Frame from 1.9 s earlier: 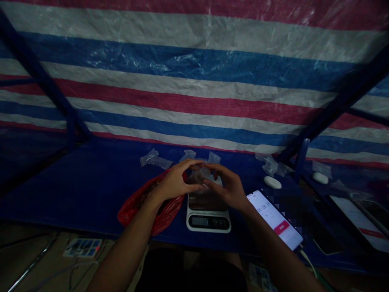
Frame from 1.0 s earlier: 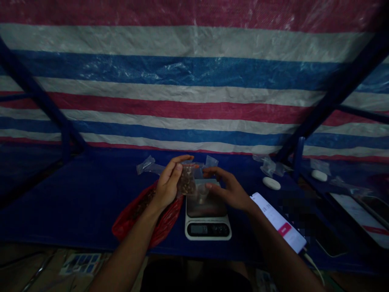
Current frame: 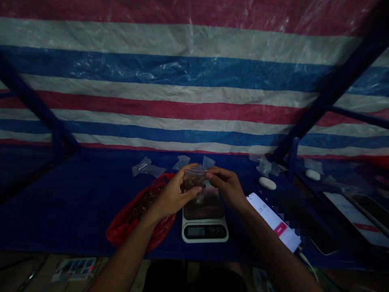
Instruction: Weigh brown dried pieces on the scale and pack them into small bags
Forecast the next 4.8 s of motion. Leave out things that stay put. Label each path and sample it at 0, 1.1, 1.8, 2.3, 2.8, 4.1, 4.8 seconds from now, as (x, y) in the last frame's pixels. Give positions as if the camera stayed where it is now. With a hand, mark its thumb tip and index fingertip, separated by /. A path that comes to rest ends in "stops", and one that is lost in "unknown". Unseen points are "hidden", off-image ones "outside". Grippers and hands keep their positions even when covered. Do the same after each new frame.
small clear zip bag of brown pieces: (194, 180) (197, 182) (197, 186) (171, 147) (170, 162) stops
portion of brown dried pieces: hidden hidden hidden hidden (156, 200) (198, 185) (204, 186)
left hand: (202, 188)/(199, 166) (195, 178)/(197, 178) (195, 181)/(196, 182) (174, 150)/(174, 147) (152, 199)/(160, 197) (197, 190)/(204, 192) (210, 192)/(215, 189)
right hand: (207, 175)/(206, 177) (203, 179)/(202, 183) (203, 181)/(201, 185) (233, 163)/(222, 161) (213, 175)/(209, 183) (214, 173)/(211, 180) (211, 180)/(209, 183)

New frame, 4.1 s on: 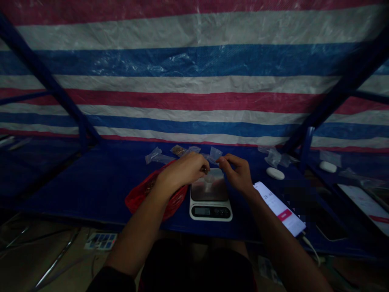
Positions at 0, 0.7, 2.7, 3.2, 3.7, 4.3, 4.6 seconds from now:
portion of brown dried pieces: (204, 170) (209, 171) (203, 175) (211, 176) stops
left hand: (203, 174)/(210, 176) (215, 176)/(220, 174) (199, 174)/(204, 176) (209, 177)/(214, 180) (214, 174)/(219, 175) (182, 176)/(187, 179) (168, 191)/(172, 187)
right hand: (220, 158)/(217, 166) (217, 166)/(214, 169) unknown

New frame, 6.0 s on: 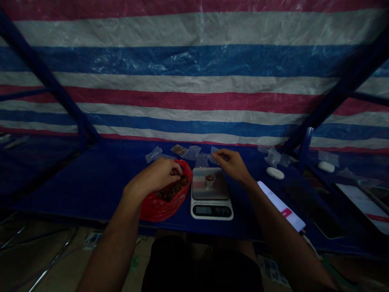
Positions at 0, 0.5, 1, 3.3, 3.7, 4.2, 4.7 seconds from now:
left hand: (179, 177)/(184, 177) (209, 175)/(216, 178) (216, 173)/(219, 171) unknown
right hand: (213, 155)/(212, 157) (216, 155)/(216, 158) (217, 155)/(217, 159) (173, 188)/(170, 183) (179, 175)/(176, 181) (205, 171)/(201, 177) (213, 175)/(212, 178)

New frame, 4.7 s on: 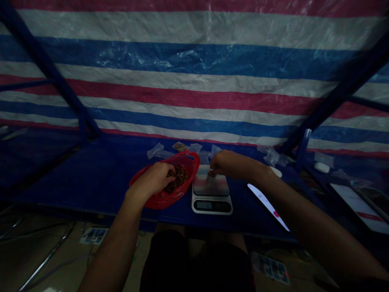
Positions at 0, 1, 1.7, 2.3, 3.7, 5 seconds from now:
left hand: (174, 178)/(176, 178) (174, 179)/(179, 175) (174, 180)/(179, 176) (174, 174)/(178, 176) (212, 169)/(218, 175) (202, 174)/(204, 174)
right hand: (214, 172)/(214, 174) (215, 174)/(209, 175) (214, 172)/(205, 172) (217, 150)/(217, 155) (218, 154)/(216, 160) (218, 154)/(216, 160)

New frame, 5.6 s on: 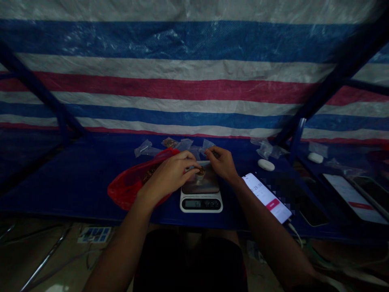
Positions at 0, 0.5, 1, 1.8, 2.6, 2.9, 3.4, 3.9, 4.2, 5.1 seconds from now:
small clear zip bag: (194, 152) (194, 152) (194, 152) (194, 152) (194, 152) (192, 155) (188, 140) (171, 145) (182, 168) (187, 175)
left hand: (197, 170)/(203, 169) (200, 175)/(204, 173) (192, 174)/(195, 168) (197, 173)/(201, 173) (193, 150)/(197, 150) (201, 156)/(193, 149) (186, 146)/(192, 135) (167, 150)/(179, 134) (190, 182)/(190, 156) (198, 183)/(192, 171)
right hand: (206, 150)/(204, 156) (207, 149)/(206, 155) (208, 148)/(207, 154) (209, 148)/(208, 154) (211, 146)/(210, 153) (213, 145)/(212, 153) (214, 144)/(212, 151) (210, 152)/(207, 153) (208, 175)/(201, 163) (200, 178)/(196, 171)

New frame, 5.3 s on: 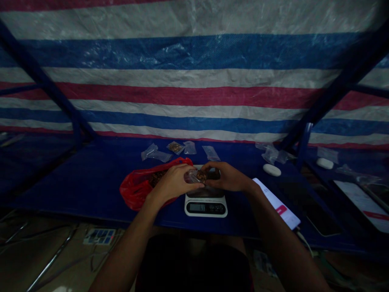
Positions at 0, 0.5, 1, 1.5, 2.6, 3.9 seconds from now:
small clear plastic cup: (202, 177) (203, 176) (204, 172) (204, 172) (206, 168) (204, 166)
left hand: (203, 186)/(199, 172) (201, 187)/(200, 168) (202, 182)/(200, 163) (199, 175)/(201, 160) (202, 172)/(202, 160) (198, 166)/(202, 166)
right hand: (204, 183)/(200, 175) (204, 181)/(200, 173) (203, 179)/(199, 170) (204, 177)/(195, 168) (205, 176)/(198, 162) (205, 166)/(202, 162)

